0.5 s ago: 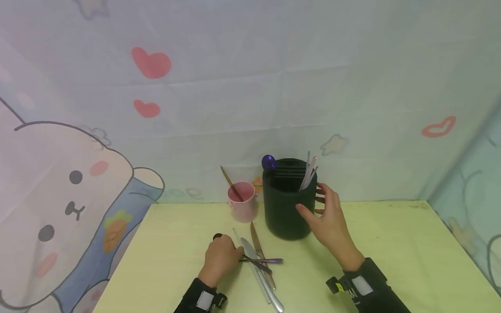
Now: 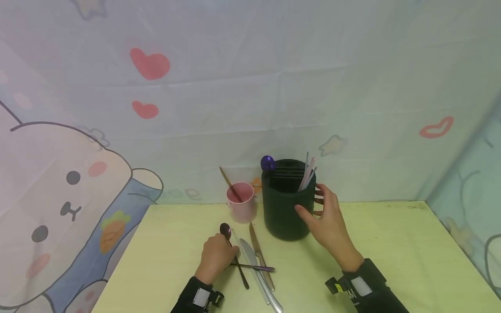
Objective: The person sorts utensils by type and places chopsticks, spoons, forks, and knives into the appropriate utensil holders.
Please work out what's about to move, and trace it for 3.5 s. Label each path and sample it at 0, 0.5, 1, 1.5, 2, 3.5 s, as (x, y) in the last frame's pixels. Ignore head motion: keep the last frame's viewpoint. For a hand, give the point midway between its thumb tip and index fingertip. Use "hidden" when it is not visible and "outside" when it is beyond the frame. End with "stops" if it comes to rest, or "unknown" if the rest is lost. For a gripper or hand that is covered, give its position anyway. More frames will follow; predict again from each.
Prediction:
dark long-handled spoon: (236, 259) (229, 240) (226, 225) (236, 211) (247, 181) (266, 178)
left hand: (240, 243) (236, 231) (235, 218) (244, 207) (255, 182) (275, 184)

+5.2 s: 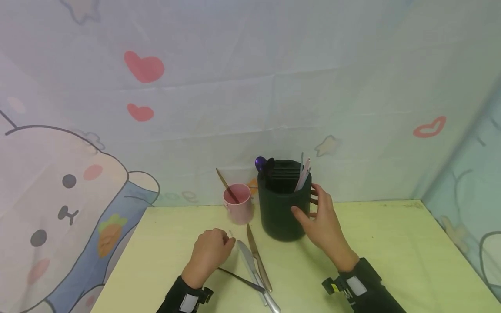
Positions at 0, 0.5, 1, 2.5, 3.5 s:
purple long-handled spoon: (236, 276) (236, 275) (236, 269) (228, 252) (250, 199)
left hand: (239, 240) (233, 255) (233, 253) (237, 241) (256, 195)

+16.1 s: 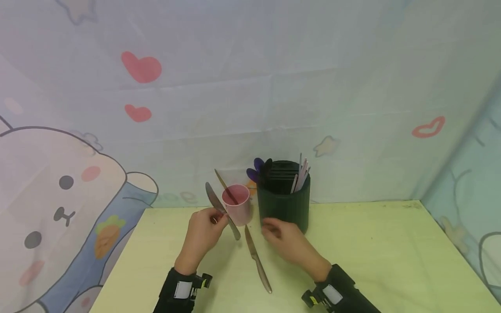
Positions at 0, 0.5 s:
silver table knife: (224, 213) (216, 188)
left hand: (236, 214) (227, 189)
right hand: (269, 221) (256, 212)

